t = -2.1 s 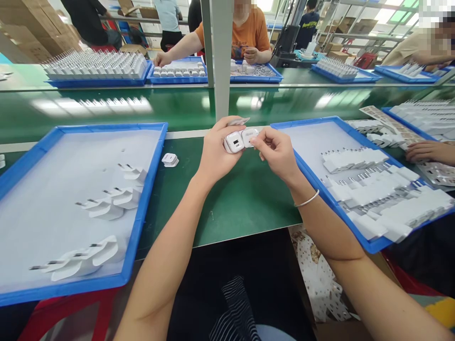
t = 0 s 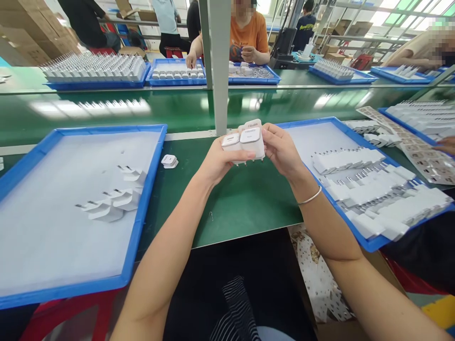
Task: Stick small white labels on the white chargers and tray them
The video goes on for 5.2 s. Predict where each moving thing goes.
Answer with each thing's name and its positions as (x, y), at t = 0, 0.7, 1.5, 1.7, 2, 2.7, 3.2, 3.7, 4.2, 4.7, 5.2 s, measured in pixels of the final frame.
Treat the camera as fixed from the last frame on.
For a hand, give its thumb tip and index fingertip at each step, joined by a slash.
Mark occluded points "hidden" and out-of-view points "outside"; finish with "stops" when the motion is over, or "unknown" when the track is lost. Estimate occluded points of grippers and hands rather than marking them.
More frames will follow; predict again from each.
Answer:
stack of small white labels: (250, 124) (236, 123) (241, 127) (240, 127) (240, 128) (241, 128) (242, 128) (242, 129) (242, 130) hidden hidden
small white label: hidden (252, 136) (240, 146) (239, 147) (240, 147) (240, 148) (240, 148) (239, 149) (239, 149) (229, 146) (237, 153)
left hand: (258, 159)/(257, 141) (249, 147)/(252, 134) (252, 150)/(254, 136) (251, 150)/(254, 138) (250, 149)/(254, 137) (251, 149)/(255, 137) (251, 148)/(255, 137) (250, 148)/(255, 138) (251, 149)/(255, 139) (254, 153)/(245, 137) (251, 157)/(257, 139)
right hand: (261, 130)/(263, 142) (257, 139)/(259, 149) (245, 150)/(250, 158) (245, 150)/(250, 159) (245, 150)/(250, 159) (245, 151)/(253, 160) (244, 152)/(253, 161) (243, 151)/(254, 161) (244, 151)/(254, 161) (257, 134)/(260, 147) (240, 145)/(234, 141)

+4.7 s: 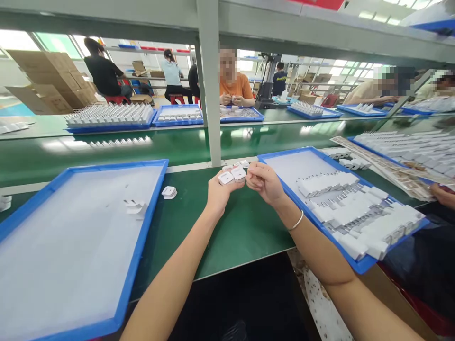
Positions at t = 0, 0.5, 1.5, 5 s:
small white label: (225, 177) (233, 183) (228, 176) hidden
left hand: (247, 182)/(239, 169) (245, 186)/(248, 171) (240, 181)/(242, 167) unknown
right hand: (247, 169)/(251, 178) (234, 177)/(230, 173) (228, 189)/(228, 169) (345, 176)/(340, 164)

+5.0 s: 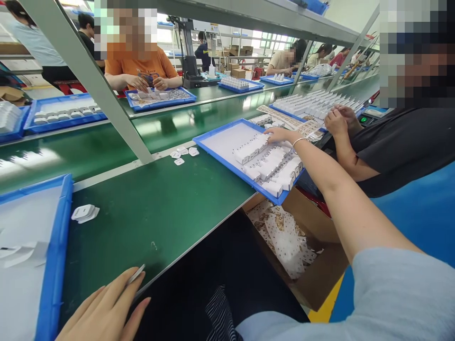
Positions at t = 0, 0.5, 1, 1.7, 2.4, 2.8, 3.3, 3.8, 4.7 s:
pair of white chargers: hidden hidden (256, 128) (137, 234) (94, 267) (93, 269) (112, 258) (121, 253) (124, 252)
stack of small white labels: hidden (139, 273) (156, 218) (118, 216) (107, 236) (101, 236) (96, 244) (92, 246) (95, 244)
small white label: hidden hidden hidden hidden hidden hidden (127, 222) (118, 239) (125, 240)
right hand: (267, 143)/(263, 134) (262, 137)/(264, 135) (248, 129)/(251, 125) (113, 244)/(119, 201) (114, 254)/(129, 239) (110, 239)/(122, 239) (124, 224)/(142, 228) (112, 237)/(142, 236) (116, 244)/(150, 236)

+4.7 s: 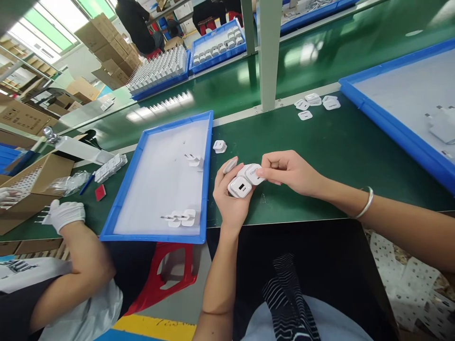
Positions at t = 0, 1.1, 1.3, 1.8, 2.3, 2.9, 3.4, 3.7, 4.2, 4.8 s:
stack of small white labels: (230, 165) (232, 166) (233, 166) (246, 167) (246, 165) (229, 165) (231, 166) (231, 167) (234, 168) (237, 168)
small white label: (255, 174) (252, 175) (252, 176) (236, 183) (251, 180) (251, 168) (252, 168) hidden hidden hidden
left hand: (260, 181)/(245, 165) (262, 182)/(246, 166) (265, 186)/(250, 168) (249, 203)/(257, 181) (264, 197)/(256, 172) (254, 177)/(243, 164) (253, 177)/(245, 164) (253, 177)/(246, 165) (254, 177)/(248, 166) (255, 177)/(250, 166)
right hand: (252, 175)/(272, 180) (249, 177)/(275, 184) (253, 166)/(270, 182) (251, 177)/(254, 179) (256, 171)/(262, 176) (253, 183)/(263, 193) (253, 185)/(262, 195) (253, 185)/(263, 194) (254, 186)/(267, 194) (257, 185)/(269, 195)

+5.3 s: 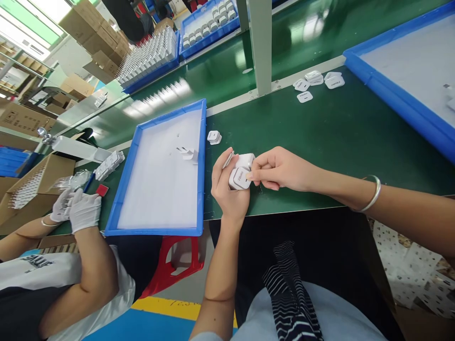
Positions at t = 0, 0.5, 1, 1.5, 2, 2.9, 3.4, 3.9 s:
pair of white chargers: (242, 172) (244, 174) (235, 175) (162, 196) (202, 199) (227, 189) (241, 185) (244, 188)
stack of small white labels: (228, 160) (228, 158) (222, 161) (204, 172) (181, 187) (211, 178) (221, 173) (225, 173)
small white label: hidden (252, 168) (245, 173) (229, 189) (210, 208) (238, 193) (251, 179) (252, 177)
small white label: (242, 178) (236, 183) (224, 187) (206, 203) (182, 224) (215, 208) (231, 198) (236, 196)
left hand: (249, 168)/(241, 157) (257, 173)/(245, 158) (253, 184)/(236, 164) (175, 198)/(175, 194) (226, 221)/(205, 193) (247, 205)/(230, 183) (258, 188)/(239, 169) (257, 182)/(241, 168)
right hand: (247, 179)/(260, 186) (253, 169)/(275, 183) (265, 124)/(282, 149) (259, 128)/(271, 149) (259, 149)/(267, 166) (247, 215)/(218, 163) (243, 199)/(220, 165) (243, 180)/(223, 167)

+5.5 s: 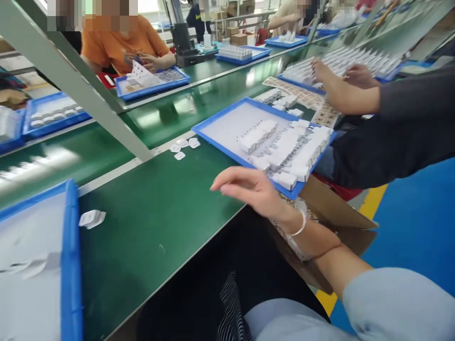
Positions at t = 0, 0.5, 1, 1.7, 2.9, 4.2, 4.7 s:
pair of white chargers: hidden hidden (264, 117) (131, 250) stops
stack of small white labels: hidden (156, 246) (155, 237) (113, 236) (108, 246) stops
small white label: hidden hidden hidden hidden (135, 219) (133, 242) (134, 241)
right hand: (219, 191)/(211, 193) (266, 132)/(262, 118) (264, 123)/(265, 96) (126, 227)/(137, 220) (132, 218)/(152, 224) (127, 248)/(157, 242) (127, 250)/(159, 241)

